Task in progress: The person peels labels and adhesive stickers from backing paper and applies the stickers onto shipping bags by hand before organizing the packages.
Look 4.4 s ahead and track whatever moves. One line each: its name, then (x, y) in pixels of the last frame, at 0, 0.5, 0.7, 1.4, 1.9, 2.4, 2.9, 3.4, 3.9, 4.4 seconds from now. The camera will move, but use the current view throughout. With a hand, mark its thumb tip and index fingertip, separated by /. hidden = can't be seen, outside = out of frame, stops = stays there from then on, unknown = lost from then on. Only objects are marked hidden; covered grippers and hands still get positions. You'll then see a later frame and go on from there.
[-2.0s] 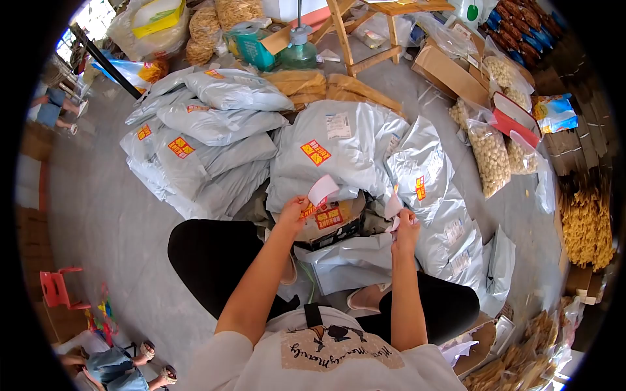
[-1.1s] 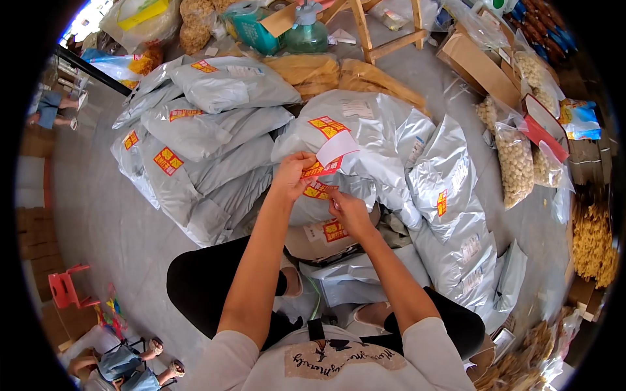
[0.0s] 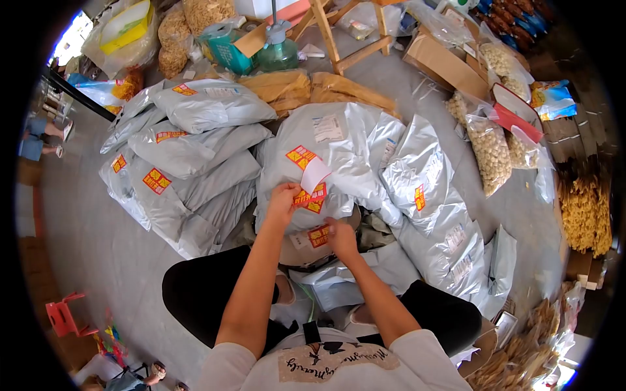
bunch of red and yellow stickers: (309, 194) (356, 285) (375, 300) (394, 299) (391, 303) (388, 312) (382, 277) (366, 255) (363, 260) (350, 276)
gray shipping bag: (419, 176) (419, 176) (419, 176) (419, 176) (419, 176) (419, 176) (419, 176) (418, 173) (428, 142) (309, 162)
crumpled white backing paper: hidden (370, 272) (415, 285) (420, 306) (429, 305) (426, 307) (447, 259) (399, 220) (431, 175) (330, 218)
left hand: (299, 185)/(302, 187) (356, 266)/(360, 266) (375, 283)/(381, 279) (390, 285)/(394, 279) (384, 287)/(384, 282) (385, 300)/(384, 295) (373, 270)/(371, 272) (356, 249)/(355, 252) (354, 254)/(354, 255) (349, 259)/(349, 259)
right hand: (327, 230)/(326, 219) (354, 279)/(362, 262) (408, 280)/(408, 277) (404, 303)/(402, 307) (416, 304)/(420, 299) (415, 310)/(419, 302) (439, 252)/(434, 251) (413, 206)/(406, 210) (443, 153)/(441, 160) (317, 212)/(323, 218)

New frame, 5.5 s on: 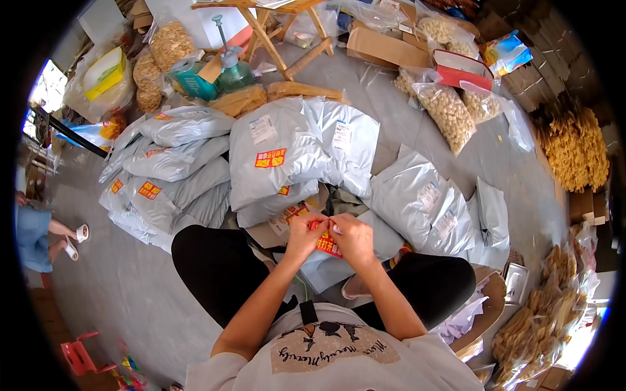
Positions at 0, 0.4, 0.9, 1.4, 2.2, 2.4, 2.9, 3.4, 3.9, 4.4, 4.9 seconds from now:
bunch of red and yellow stickers: (327, 240) (332, 229) (323, 216) (330, 221) (333, 217) (340, 220) (361, 235) (367, 236) (364, 237) (363, 241) (362, 248)
crumpled white backing paper: (335, 228) (360, 211) (392, 173) (390, 165) (372, 187) (366, 193) (417, 233) (391, 247) (403, 242) stops
red and yellow sticker: hidden (337, 207) (375, 172) (387, 155) (353, 170) stops
left hand: (325, 222)/(326, 221) (327, 215)/(329, 215) (317, 206)/(317, 206) (325, 209)/(325, 210) (325, 205)/(327, 206) (335, 207)/(336, 207) (360, 218)/(362, 207) (360, 217)/(365, 214) (348, 216)/(351, 217) (345, 220)/(345, 218) (354, 230)/(351, 230)
right hand: (332, 226)/(334, 220) (347, 207)/(345, 211) (390, 165)/(389, 169) (386, 163)/(388, 162) (345, 196)/(347, 181) (353, 193)/(354, 189) (416, 212)/(407, 219) (378, 238)/(377, 240) (390, 238)/(389, 240) (397, 236)/(398, 234) (395, 236)/(397, 232)

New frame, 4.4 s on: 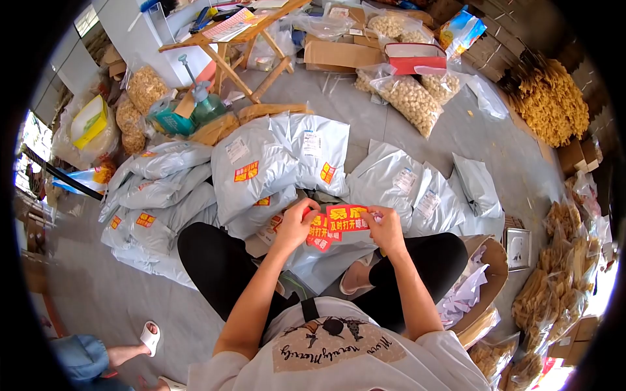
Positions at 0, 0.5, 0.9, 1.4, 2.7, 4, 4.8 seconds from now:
bunch of red and yellow stickers: (335, 225) (335, 231) (335, 230) (342, 228) (330, 222) (398, 186) (419, 189)
crumpled white backing paper: (377, 218) (374, 219) (364, 217) (353, 215) hidden (446, 213) (447, 212)
red and yellow sticker: hidden hidden hidden hidden (383, 196) (395, 196) (395, 196)
left hand: (314, 209)/(314, 208) (323, 216)/(321, 217) (327, 216)/(326, 216) (336, 214)/(336, 214) (323, 210)/(324, 211) (393, 163)/(393, 167) (406, 169)/(403, 168)
right hand: (364, 213)/(366, 212) (363, 214)/(365, 211) (335, 222)/(336, 218) (346, 209)/(351, 209) (383, 202)/(383, 196) (458, 193)/(452, 186) (442, 196)/(440, 201)

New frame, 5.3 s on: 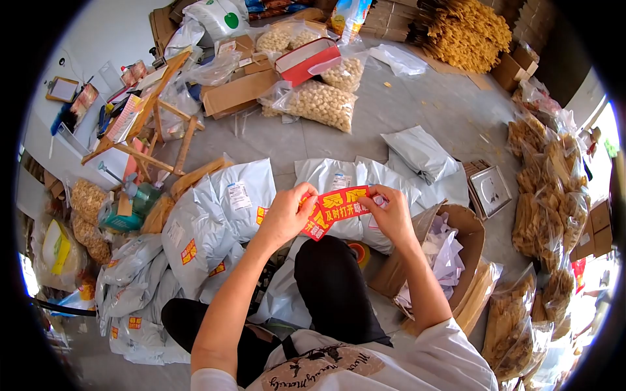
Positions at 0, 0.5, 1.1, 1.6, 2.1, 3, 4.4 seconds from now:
bunch of red and yellow stickers: (333, 210) (328, 183) (271, 211) (263, 218) (312, 201) (346, 265) (295, 234)
crumpled white backing paper: (378, 203) (391, 198) (385, 260) (373, 270) (392, 237) (368, 256) hidden
left hand: (315, 198)/(311, 196) (314, 173)/(311, 172) (255, 209)/(257, 212) (245, 217)/(246, 220) (292, 194)/(291, 198) (351, 246)/(351, 243) (285, 221)/(287, 222)
right hand: (364, 200)/(367, 196) (385, 184)/(384, 180) (385, 249)/(400, 247) (373, 261)/(381, 252) (382, 223)/(385, 218) (360, 250)/(362, 241) (377, 223)/(383, 220)

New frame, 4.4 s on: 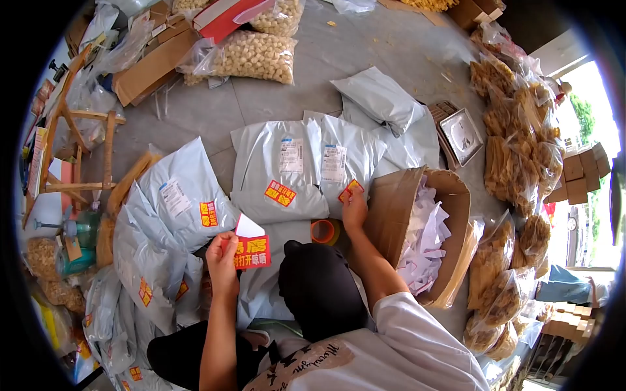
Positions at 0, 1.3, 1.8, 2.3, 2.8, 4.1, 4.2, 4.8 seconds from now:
bunch of red and yellow stickers: (250, 250) (270, 325) (222, 323) (233, 326) (234, 319) (237, 318) (237, 319) (235, 314)
crumpled white backing paper: hidden (375, 300) (440, 235) (430, 223) (430, 222) (430, 232) (429, 221) hidden
left hand: (233, 237)/(236, 238) (244, 308)/(245, 299) (202, 322)/(206, 316) (214, 325)/(217, 320) (214, 317)/(218, 312) (216, 314)/(221, 311) (217, 315)/(221, 311) (211, 314)/(214, 307)
right hand: (344, 194)/(351, 189) (349, 289)/(356, 287) (442, 241)/(451, 228) (432, 237)/(427, 221) (434, 231)/(431, 218) (423, 239)/(426, 236) (430, 241)/(421, 229) (332, 257)/(328, 237)

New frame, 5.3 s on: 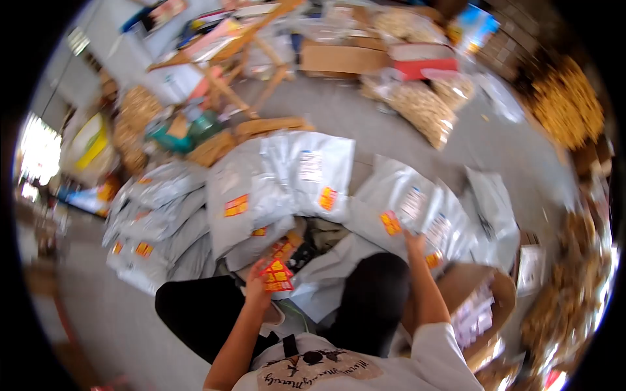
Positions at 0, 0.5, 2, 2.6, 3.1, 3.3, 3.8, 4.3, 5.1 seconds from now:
bunch of red and yellow stickers: (277, 276) (251, 270) (235, 244) (126, 252) (123, 262) (203, 240) (232, 244) (240, 264) (238, 311)
gray shipping bag: (245, 191) (245, 191) (209, 221) (110, 232) (125, 226) stops
gray shipping bag: hidden hidden hidden hidden (228, 195) (228, 195) (246, 193) (246, 208) (202, 221)
gray shipping bag: (391, 203) (391, 202) (239, 180) (153, 159) (112, 217) stops
gray shipping bag: (254, 243) (254, 243) (254, 243) (254, 243) (254, 243) (254, 243) (254, 243) (250, 248) (239, 259)
red and yellow sticker: (390, 223) (388, 218) (238, 200) (138, 185) (94, 237) stops
left hand: (269, 274)/(265, 258) (239, 258)/(247, 254) (220, 231)/(222, 229) (109, 236)/(109, 235) (114, 240)/(110, 229) (201, 215)/(206, 210) (220, 224)/(223, 234) (226, 251)/(226, 255) (221, 289)/(233, 293)
right hand: (402, 230)/(416, 233) (400, 219)/(406, 212) (245, 208)/(253, 193) (128, 219)/(137, 201) (194, 247)/(189, 229) (260, 199)/(264, 181) (269, 204)/(284, 196) (271, 230)/(293, 214) (216, 208)/(221, 206)

